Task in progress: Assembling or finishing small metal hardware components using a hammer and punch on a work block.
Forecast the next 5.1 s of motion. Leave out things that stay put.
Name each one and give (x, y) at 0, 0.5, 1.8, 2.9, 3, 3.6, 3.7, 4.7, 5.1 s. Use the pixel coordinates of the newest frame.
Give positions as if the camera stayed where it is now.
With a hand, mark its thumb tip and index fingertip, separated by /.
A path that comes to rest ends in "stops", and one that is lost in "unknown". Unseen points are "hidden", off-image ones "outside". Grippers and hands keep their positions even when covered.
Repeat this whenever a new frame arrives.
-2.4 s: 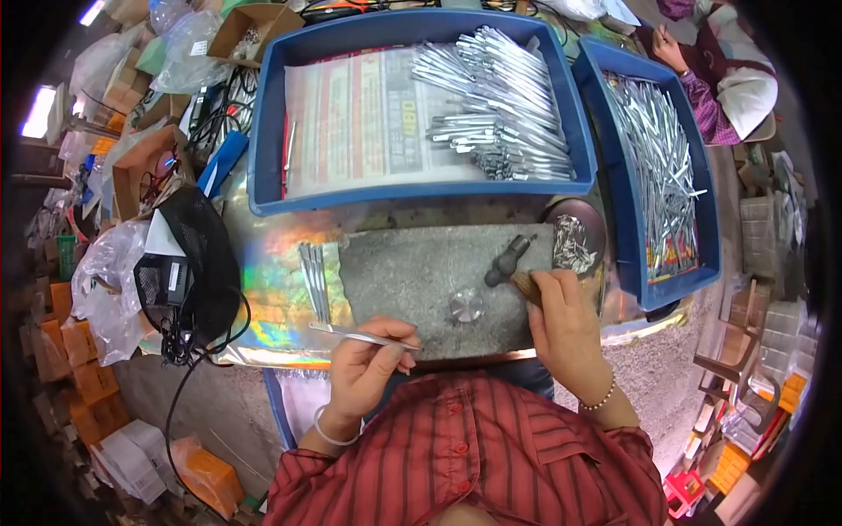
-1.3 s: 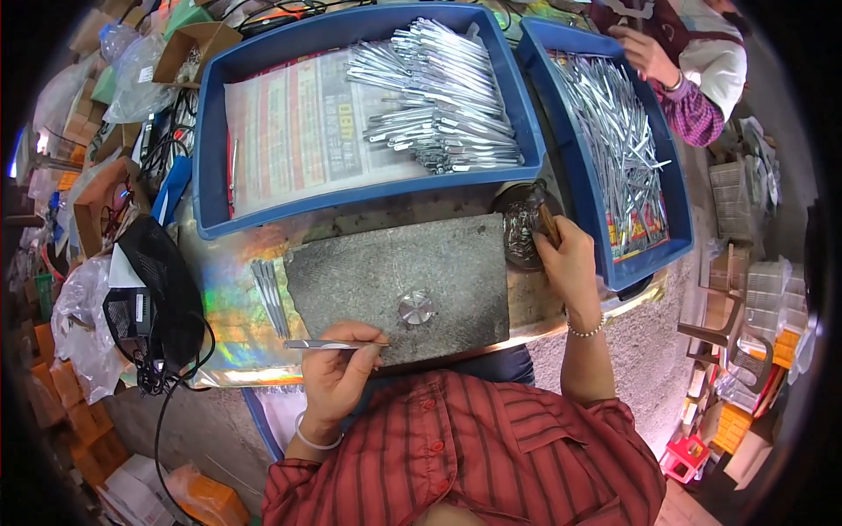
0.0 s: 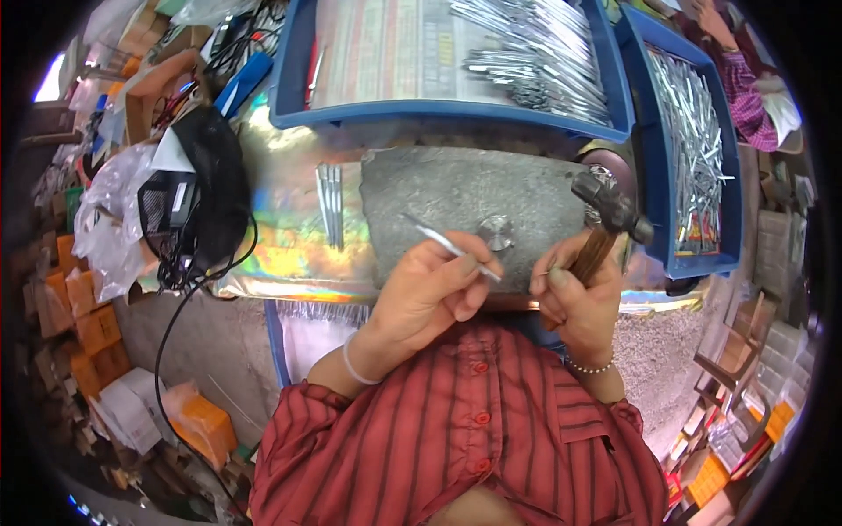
ball-peen hammer with wooden handle: (600, 237) (573, 259) (522, 219) (555, 226) (557, 226) (553, 227) (553, 227) (614, 300) (600, 316)
slim silver metal handle: (450, 246) (461, 249) (420, 226) (428, 226) (428, 226) (427, 227) (427, 227) (503, 256) (506, 253)
left hand: (467, 259)/(476, 254) (464, 256)/(483, 259) (450, 237)/(449, 231) (464, 237)/(466, 237) (464, 237)/(465, 236) (465, 237)/(465, 235) (466, 237)/(466, 235) (482, 253)/(491, 248) (484, 249)/(492, 244)
right hand: (554, 269)/(560, 260) (515, 285)/(521, 275) (513, 258)/(520, 213) (536, 257)/(538, 238) (537, 257)/(539, 238) (534, 259)/(537, 241) (534, 259)/(537, 241) (599, 338)/(602, 270) (604, 351)/(618, 299)

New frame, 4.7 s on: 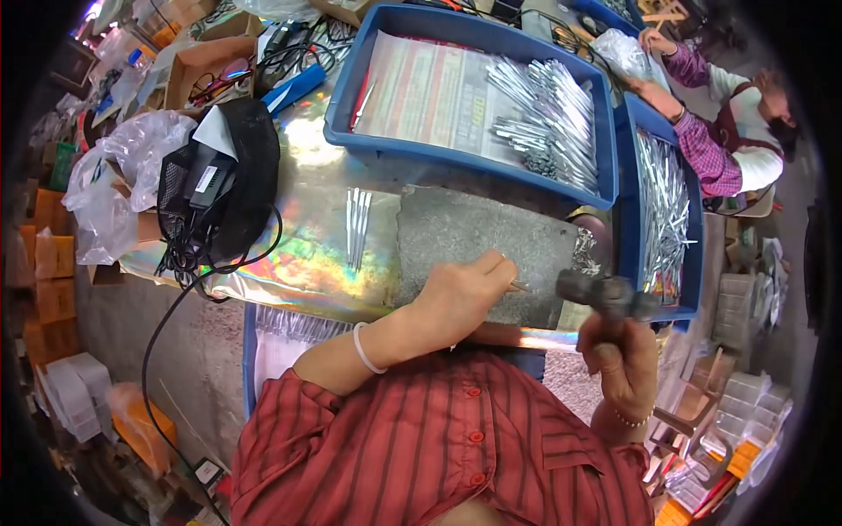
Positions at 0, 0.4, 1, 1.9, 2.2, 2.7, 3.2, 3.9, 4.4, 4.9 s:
ball-peen hammer with wooden handle: (609, 310) (602, 320) (624, 326) (541, 272) stops
slim silver metal handle: (513, 287) (515, 285) (494, 270) (449, 240) (481, 279) (504, 301) (525, 322) (524, 315) (520, 320) (515, 325)
thin metal rod tool: hidden hidden hidden hidden hidden (616, 326) (540, 309) (533, 312) (525, 322) (517, 330)
left hand: (495, 283)/(505, 279) (497, 281)/(506, 277) (489, 279)/(501, 276) (474, 259)/(478, 241) (488, 286)/(496, 283) (516, 312)/(529, 306) (510, 323)/(515, 309) (515, 326)/(514, 313) (514, 329)/(509, 320) (537, 291)/(529, 293)
right hand: (593, 346)/(597, 294) (596, 357)/(611, 310) (607, 380)/(622, 342) (583, 315)/(594, 295) (592, 295)/(611, 281) (611, 342)/(612, 336) (541, 314)/(542, 305) (527, 318)/(538, 307) (526, 315)/(533, 315) (533, 264)/(538, 275)

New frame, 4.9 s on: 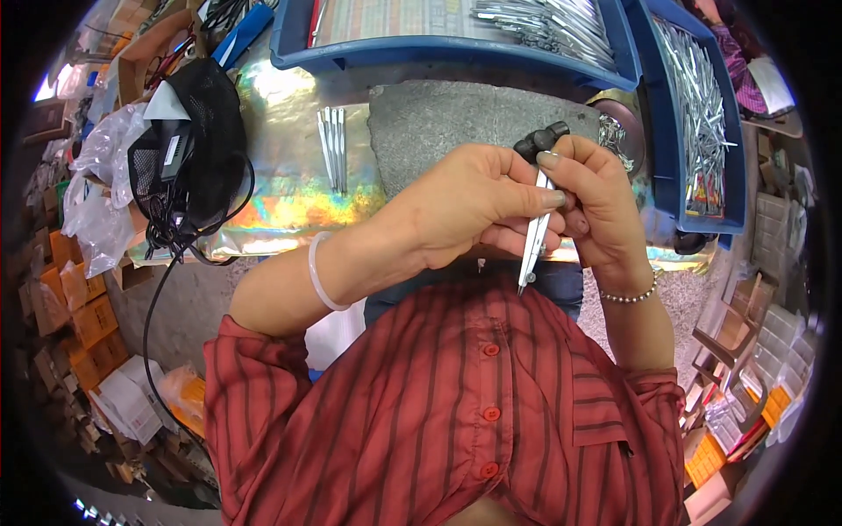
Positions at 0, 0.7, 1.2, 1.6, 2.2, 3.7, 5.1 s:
slim silver metal handle: (533, 237) (547, 243) (570, 210) (513, 195) (507, 259) (511, 197) (514, 211)
thin metal rod tool: (542, 243) (551, 249) (640, 246) (646, 187) (639, 203) stops
left hand: (556, 189)/(546, 193) (577, 208)/(559, 208) (587, 205)/(579, 190) (489, 183)/(470, 177) (504, 276)/(503, 256) (510, 222)/(509, 204) (511, 227)/(520, 212)
right hand: (548, 155)/(557, 169) (572, 175)/(580, 191) (671, 200)/(663, 200) (647, 196)/(660, 173) (509, 225)/(505, 223) (513, 172)/(502, 159) (517, 166)/(511, 167)

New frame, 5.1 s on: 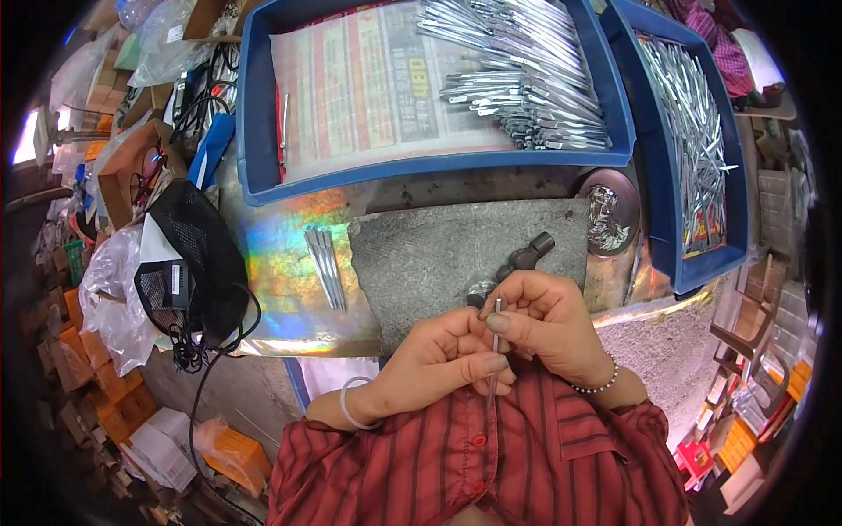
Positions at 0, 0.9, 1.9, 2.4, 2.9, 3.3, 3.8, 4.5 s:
slim silver metal handle: (495, 350) (488, 358) (472, 372) (467, 370) (466, 371) (462, 372) (455, 377) (461, 374)
left hand: (493, 360)/(504, 339) (488, 368)/(499, 348) (474, 377)/(487, 360) (477, 385)/(476, 358) (479, 383)/(469, 361) (472, 376)/(467, 362) (461, 386)/(460, 374) (467, 383)/(469, 369)
right hand: (494, 317)/(491, 310) (486, 328)/(484, 321) (467, 338)/(466, 336) (467, 336)/(463, 333) (470, 332)/(467, 331) (462, 332)/(464, 331) (449, 347)/(454, 341) (456, 342)/(460, 338)

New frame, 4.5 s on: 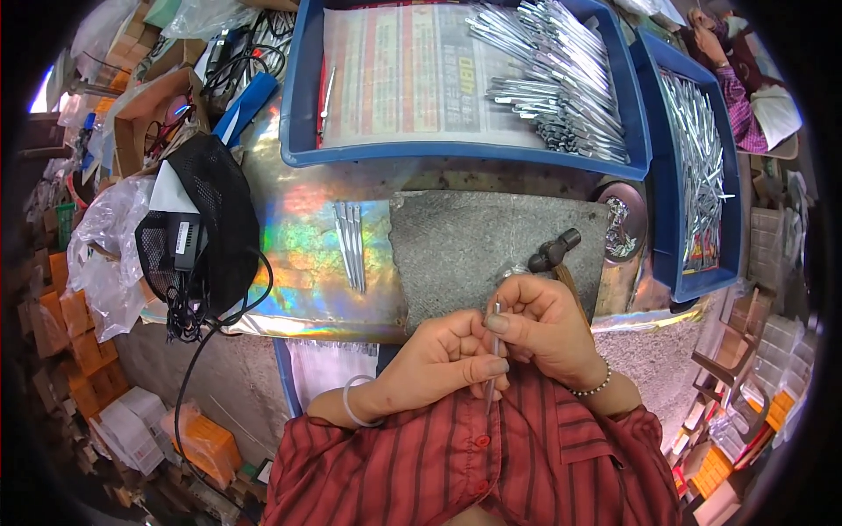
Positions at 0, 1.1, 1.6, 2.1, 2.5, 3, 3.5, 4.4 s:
slim silver metal handle: (493, 354) (530, 351) (524, 354) (511, 362) (493, 375) (483, 382) (487, 375) (480, 364)
left hand: (497, 364)/(498, 351) (531, 359)/(537, 313) (519, 368)/(529, 311) (510, 371)/(518, 318) (491, 386)/(498, 333) (487, 397)/(492, 341) (494, 396)/(496, 338) (484, 376)/(492, 328)
right hand: (493, 320)/(495, 317) (543, 310)/(528, 290) (537, 313)/(521, 294) (523, 321)/(509, 299) (503, 339)/(490, 317) (493, 345)/(481, 322) (496, 338)/(482, 320) (492, 331)/(479, 314)

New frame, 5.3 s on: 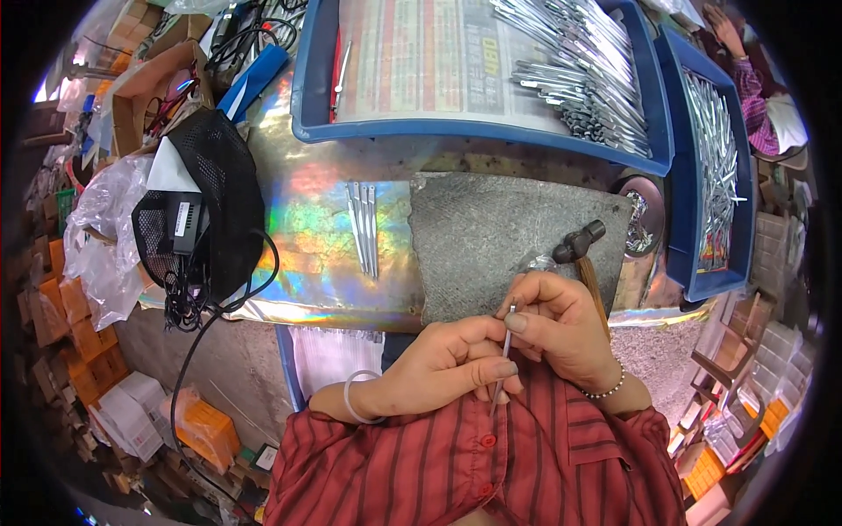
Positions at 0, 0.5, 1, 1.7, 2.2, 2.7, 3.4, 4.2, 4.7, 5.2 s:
slim silver metal handle: (504, 355) (502, 354) (496, 357) (490, 356) (479, 314) (323, 270) (351, 229) stops
left hand: (505, 365)/(517, 352) (504, 363)/(514, 354) (499, 367)/(508, 352) (494, 363)/(511, 352) (431, 330)/(457, 299) (331, 261)/(343, 247) (321, 251)/(310, 233) unknown
right hand: (511, 320)/(513, 314) (510, 320)/(512, 314) (501, 323)/(503, 317) (496, 320)/(498, 314) (516, 298)/(519, 292) (520, 330)/(516, 303) (593, 296)/(603, 263) (591, 296)/(600, 279) (580, 304)/(590, 290) (581, 304)/(590, 291)

